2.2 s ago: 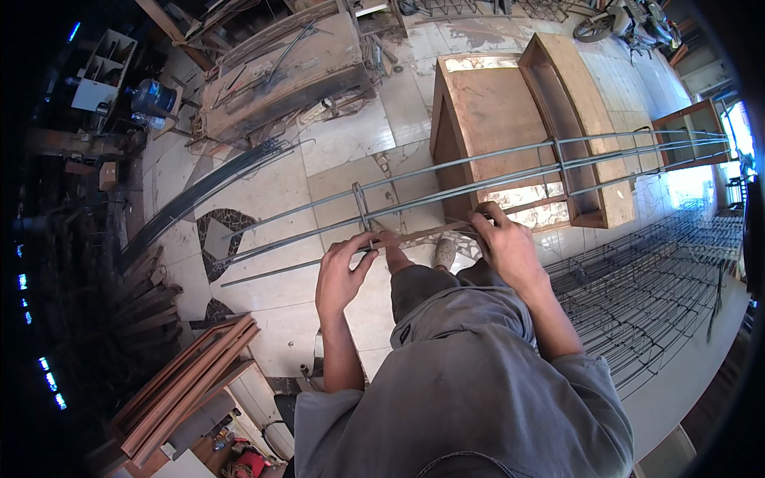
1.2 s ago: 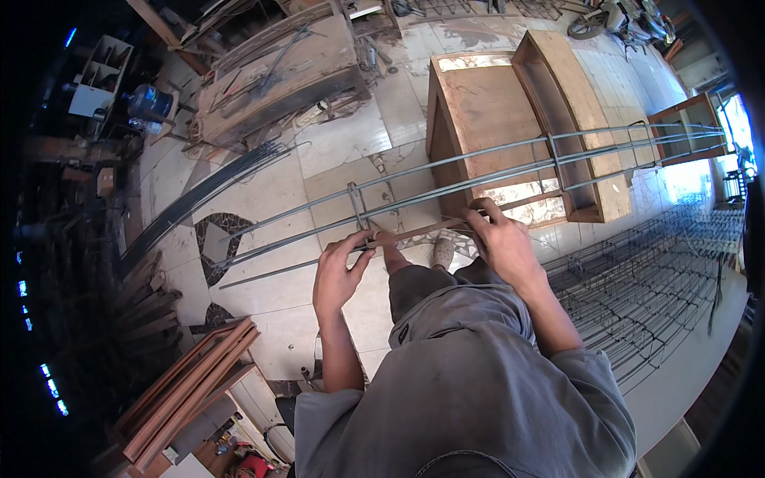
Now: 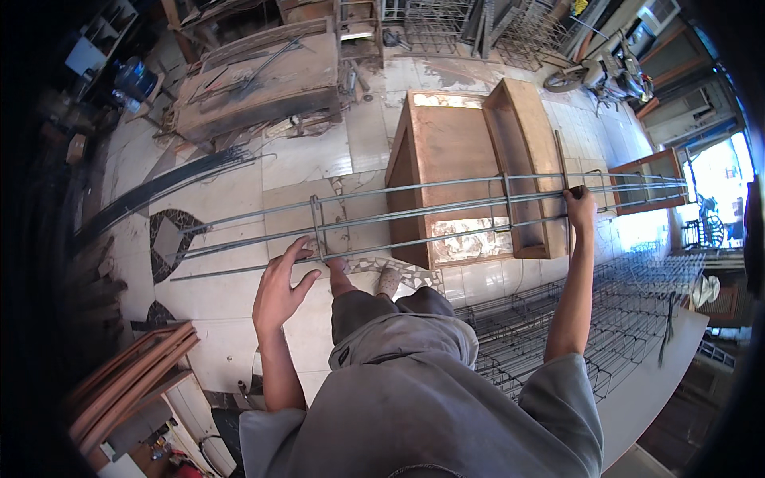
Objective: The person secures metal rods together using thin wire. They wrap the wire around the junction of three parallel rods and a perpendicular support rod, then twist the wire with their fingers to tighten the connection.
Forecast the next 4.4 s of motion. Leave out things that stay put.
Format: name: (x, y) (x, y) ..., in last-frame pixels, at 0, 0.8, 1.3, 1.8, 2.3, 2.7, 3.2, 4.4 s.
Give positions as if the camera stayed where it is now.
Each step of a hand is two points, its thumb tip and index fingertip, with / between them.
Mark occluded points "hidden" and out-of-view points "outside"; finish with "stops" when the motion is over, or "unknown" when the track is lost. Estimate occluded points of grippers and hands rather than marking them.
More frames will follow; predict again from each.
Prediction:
thin tie wire: hidden (453, 306) (293, 319) (305, 310) (301, 305) (311, 284) (331, 265) (334, 262)
left hand: (317, 276)/(305, 237) (440, 298)/(460, 280) (287, 304)/(289, 300) (301, 298)/(306, 290) (300, 298)/(297, 295) (288, 281)/(288, 266) (318, 263)/(321, 250) (327, 263)/(330, 256)
right hand: (565, 190)/(573, 190) (455, 318)/(428, 347) (299, 326)/(301, 320) (307, 318)/(312, 323) (300, 315)/(305, 317) (330, 298)/(336, 298) (337, 279)/(345, 280) (338, 287)/(343, 274)

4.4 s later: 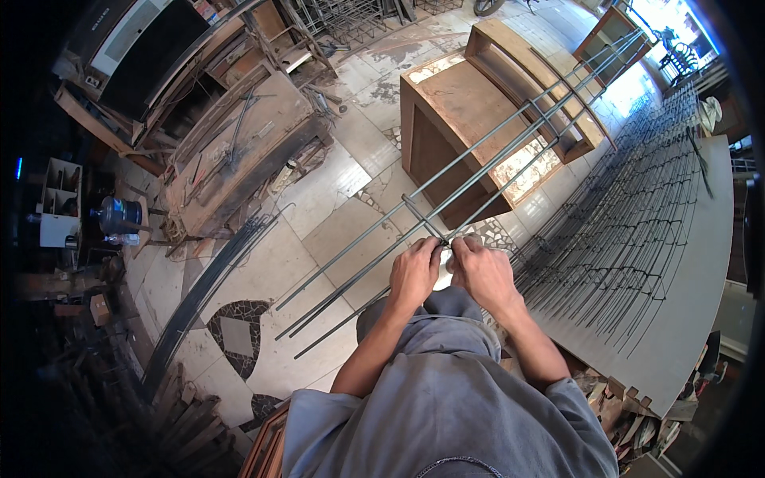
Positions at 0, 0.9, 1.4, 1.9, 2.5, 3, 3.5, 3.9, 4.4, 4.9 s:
left hand: (438, 250)/(436, 243) (450, 248)/(438, 245) (449, 246)/(436, 248) (450, 244)/(436, 251) (447, 236)/(433, 249) (442, 237)/(427, 251) (441, 236)/(427, 250) (443, 237)/(431, 249) (443, 248)/(438, 243) (444, 245)/(444, 241)
right hand: (463, 263)/(461, 250) (454, 241)/(453, 231) (457, 239)/(459, 228) (459, 228)/(464, 222) (464, 225)/(474, 221) (448, 229)/(435, 230) (436, 238)/(437, 244) (450, 244)/(444, 243) (467, 236)/(464, 238) (455, 241)/(454, 234)

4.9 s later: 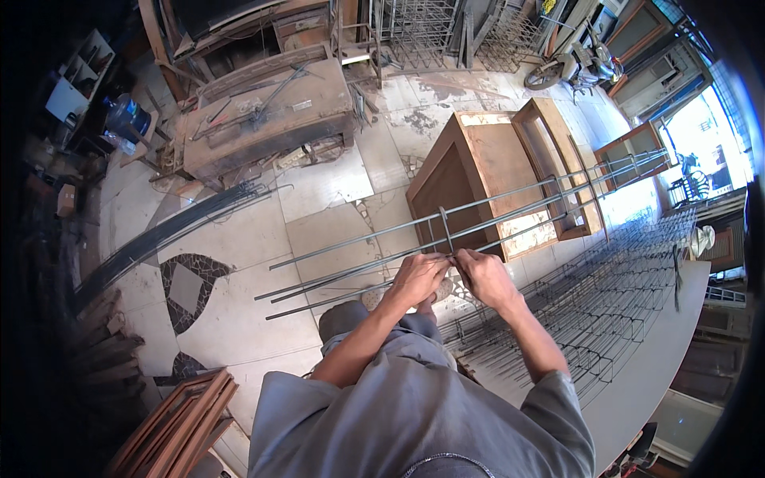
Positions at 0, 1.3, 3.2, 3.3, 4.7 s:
thin wooden measuring stick: (589, 182) (589, 182) (589, 182) (589, 182) (585, 207)
thin tie wire: (452, 258) (449, 259) (431, 266) (433, 265) (439, 319)
rectangular steel stirrup: (447, 232) (442, 234) (435, 224) (436, 223) (430, 237)
left hand: (445, 269)/(446, 265) (447, 264)/(446, 258) (442, 258)/(451, 253) (442, 255)/(451, 250) (409, 284)/(387, 280)
right hand: (458, 268)/(459, 261) (457, 251)/(464, 239) (416, 290)/(432, 260) (420, 294)/(433, 264) (574, 210)/(568, 201)

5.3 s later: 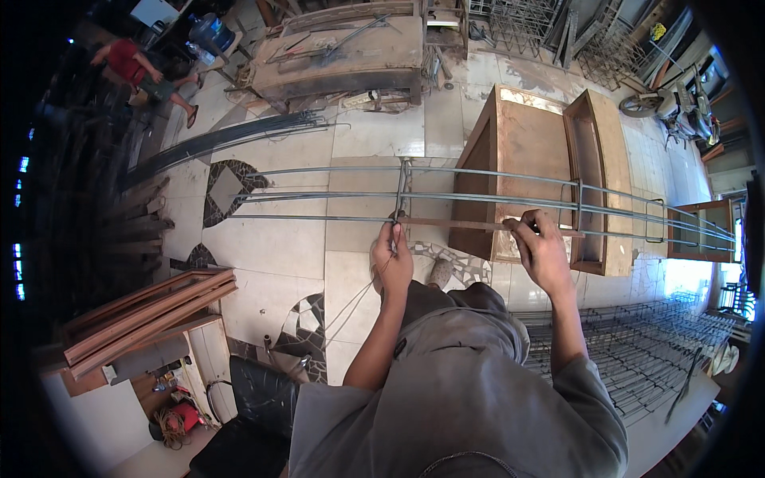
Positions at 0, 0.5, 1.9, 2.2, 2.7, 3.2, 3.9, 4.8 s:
thin tie wire: (359, 299) (354, 271) (372, 270) (369, 280) (362, 270) (364, 264) (371, 280) (377, 275)
left hand: (397, 228)/(398, 227) (360, 220)/(387, 204) (386, 227)/(392, 207) (388, 230)/(395, 212) (382, 227)/(384, 214) (381, 223)/(383, 213) (394, 223)/(400, 215) (395, 175)/(404, 169)

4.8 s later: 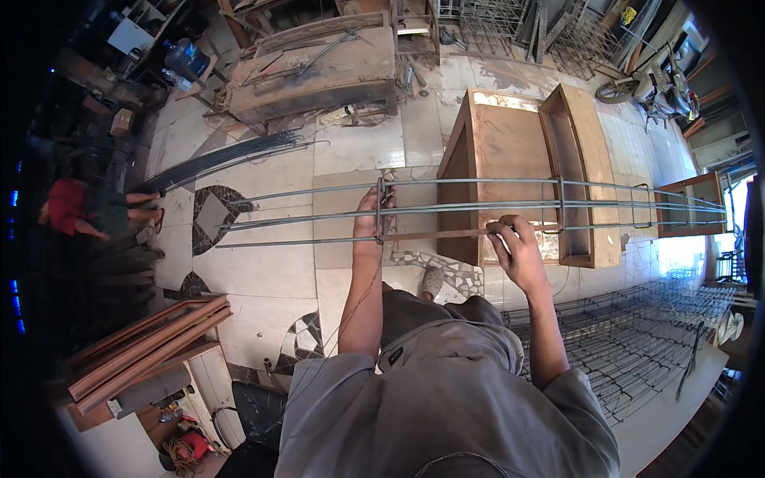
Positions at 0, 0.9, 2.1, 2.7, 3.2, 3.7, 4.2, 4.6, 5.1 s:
thin wooden measuring stick: (478, 232) (479, 233) (477, 233) (475, 232) (474, 232) (478, 234) (515, 181) (627, 231) (604, 228)
left hand: (376, 191)/(384, 184) (362, 189)/(367, 182) (373, 252)/(364, 235) (363, 243)/(359, 228) (360, 243)/(358, 234) (374, 245)/(373, 234) (362, 252)/(359, 241) (465, 271)/(464, 264) (536, 240)/(529, 226)
right hand: (492, 239)/(491, 229) (487, 243)/(488, 230) (488, 242)/(489, 230) (487, 242)/(487, 229) (488, 244)/(488, 230) (494, 240)/(494, 231) (559, 215)/(562, 199) (641, 244)/(641, 237) (622, 240)/(622, 232)

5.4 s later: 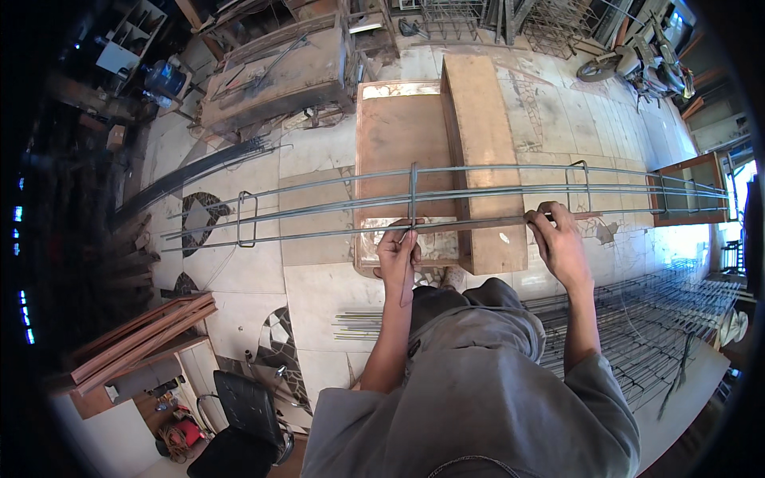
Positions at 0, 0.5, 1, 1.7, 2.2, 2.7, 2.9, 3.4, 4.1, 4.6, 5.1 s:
rectangular steel stirrup: (414, 196) (415, 196) (409, 194) (404, 193) (406, 194) (389, 195) (391, 194) (381, 193) (409, 199) (409, 200) (403, 196)
left hand: (412, 230)/(411, 226) (406, 232)/(405, 223) (394, 233)/(390, 220) (394, 233)/(390, 220) (400, 233)/(397, 224) (369, 252)/(362, 238) (377, 241)/(375, 225) (375, 232)/(375, 218) (395, 159)/(390, 138) (420, 166)/(421, 163) (414, 170)/(411, 160)
right hand: (534, 228)/(533, 217) (530, 226)/(528, 213) (524, 228)/(519, 212) (523, 231)/(516, 213) (524, 230)/(519, 213) (519, 233)/(511, 213) (515, 233)/(509, 213) (517, 231)/(513, 213) (523, 223)/(520, 212) (527, 224)/(524, 212) (524, 230)/(517, 213)

